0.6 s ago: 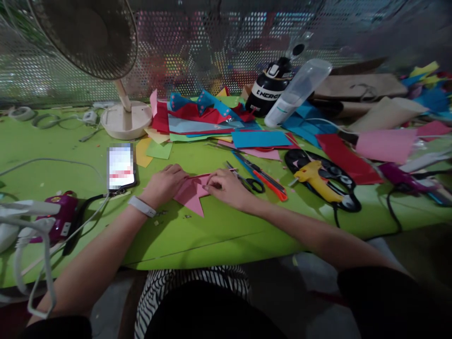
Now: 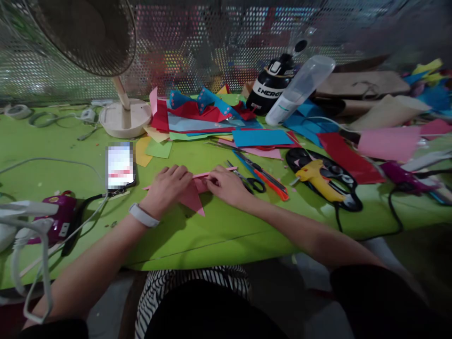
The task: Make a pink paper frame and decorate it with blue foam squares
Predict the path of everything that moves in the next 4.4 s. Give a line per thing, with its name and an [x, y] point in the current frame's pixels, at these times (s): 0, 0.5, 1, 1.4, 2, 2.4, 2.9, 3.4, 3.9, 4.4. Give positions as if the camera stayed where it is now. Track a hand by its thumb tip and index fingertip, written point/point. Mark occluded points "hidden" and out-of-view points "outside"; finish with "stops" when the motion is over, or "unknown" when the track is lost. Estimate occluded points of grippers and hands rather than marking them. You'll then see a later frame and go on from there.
left hand: [187, 184]/[188, 182] [198, 205]/[200, 195] [203, 209]/[197, 201] [205, 211]/[198, 198] [206, 211]/[197, 196] [205, 212]/[197, 197] [208, 211]/[199, 194] [211, 214]/[201, 193] [210, 214]/[200, 194] [207, 190]/[197, 193]
right hand: [205, 181]/[209, 188] [204, 181]/[208, 188] [203, 180]/[207, 187] [203, 181]/[208, 187] [206, 183]/[213, 186] [206, 183]/[212, 187] [206, 196]/[203, 185] [210, 208]/[204, 186] [220, 197]/[218, 187] [206, 194]/[222, 196]

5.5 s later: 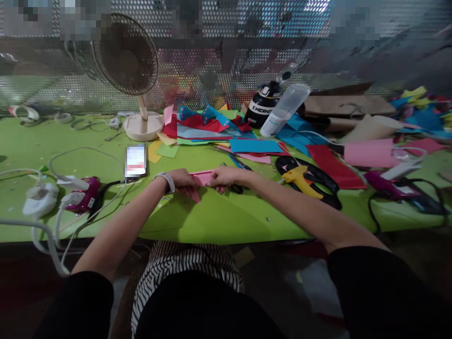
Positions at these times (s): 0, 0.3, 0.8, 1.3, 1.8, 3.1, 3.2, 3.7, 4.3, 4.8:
left hand: [198, 189]/[194, 193] [196, 180]/[191, 187] [190, 188]/[194, 175] [189, 187]/[194, 176] [182, 184]/[190, 171] [195, 201]/[195, 184] [195, 201]/[195, 183] unknown
right hand: [203, 189]/[214, 188] [203, 189]/[214, 188] [200, 200]/[216, 202] [195, 191]/[199, 191] [192, 182]/[196, 188] [198, 201]/[196, 182] stops

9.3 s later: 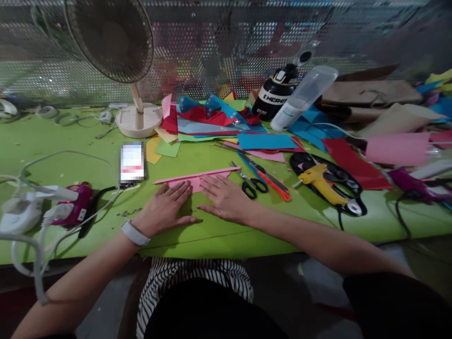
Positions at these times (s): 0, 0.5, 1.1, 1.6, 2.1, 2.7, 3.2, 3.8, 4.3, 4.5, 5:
folded pink paper: [197, 181] [196, 182] [197, 183] [198, 182] [200, 182] [197, 182] [197, 149] [200, 170] [199, 174] [198, 175] [195, 178]
left hand: [198, 221]/[193, 187] [199, 222]/[193, 191] [198, 223]/[193, 191] [198, 195]/[188, 189] [200, 195]/[186, 201] [186, 185]/[169, 200] [195, 161]/[195, 165] [198, 163]/[197, 161] [200, 168]/[196, 164] [201, 168]/[198, 165] [198, 165]/[194, 164]
right hand: [198, 209]/[199, 186] [200, 196]/[202, 189] [201, 196]/[210, 195] [202, 193]/[213, 194] [200, 194]/[214, 194] [208, 173]/[207, 171] [212, 160]/[213, 161] [203, 178]/[207, 178] [202, 176]/[207, 182] [200, 179]/[208, 184] [207, 183]/[194, 179]

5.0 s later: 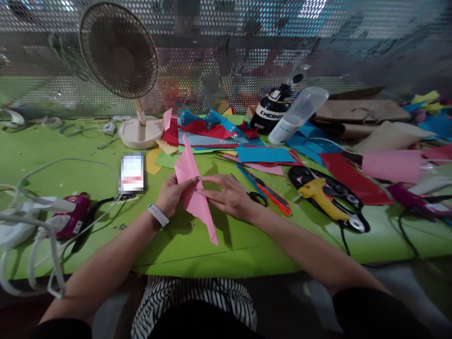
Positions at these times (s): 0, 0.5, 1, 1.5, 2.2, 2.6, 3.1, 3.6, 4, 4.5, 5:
folded pink paper: [195, 191] [195, 189] [195, 179] [198, 203] [194, 204] [197, 208] [198, 208] [198, 209] [198, 208] [203, 208] [204, 209]
left hand: [199, 178]/[194, 176] [196, 177]/[191, 176] [196, 175]/[195, 179] [194, 197]/[199, 197] [191, 195]/[196, 192] [194, 200]/[199, 197] [196, 202]/[200, 200] [195, 202]/[203, 197] [196, 202]/[204, 197] [200, 204]/[205, 198] [199, 206]/[206, 197]
right hand: [207, 196]/[194, 191] [217, 183]/[207, 185] [211, 174]/[213, 181] [202, 187]/[204, 189] [211, 202]/[205, 198] [210, 200]/[203, 198] [208, 202]/[207, 201] [208, 196]/[213, 198] [208, 195]/[212, 198] [210, 192]/[211, 194] [209, 192]/[212, 194]

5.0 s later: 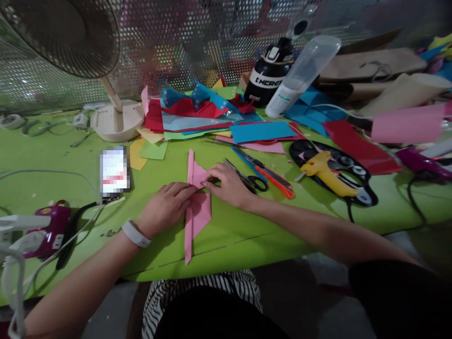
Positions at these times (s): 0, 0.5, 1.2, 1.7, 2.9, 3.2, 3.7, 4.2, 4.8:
folded pink paper: [198, 203] [198, 204] [198, 203] [198, 204] [197, 200] [199, 201] [187, 198] stops
left hand: [191, 201]/[199, 190] [195, 207]/[200, 194] [201, 211]/[200, 193] [201, 209]/[198, 194] [203, 210]/[196, 195] [201, 209]/[198, 192] [185, 195]/[194, 188] [194, 186]/[187, 183] [198, 191]/[186, 185]
right hand: [202, 183]/[205, 185] [203, 182]/[207, 184] [202, 182]/[208, 184] [202, 181]/[208, 183] [204, 181]/[199, 168] [202, 178]/[200, 170] [201, 191]/[208, 184] stops

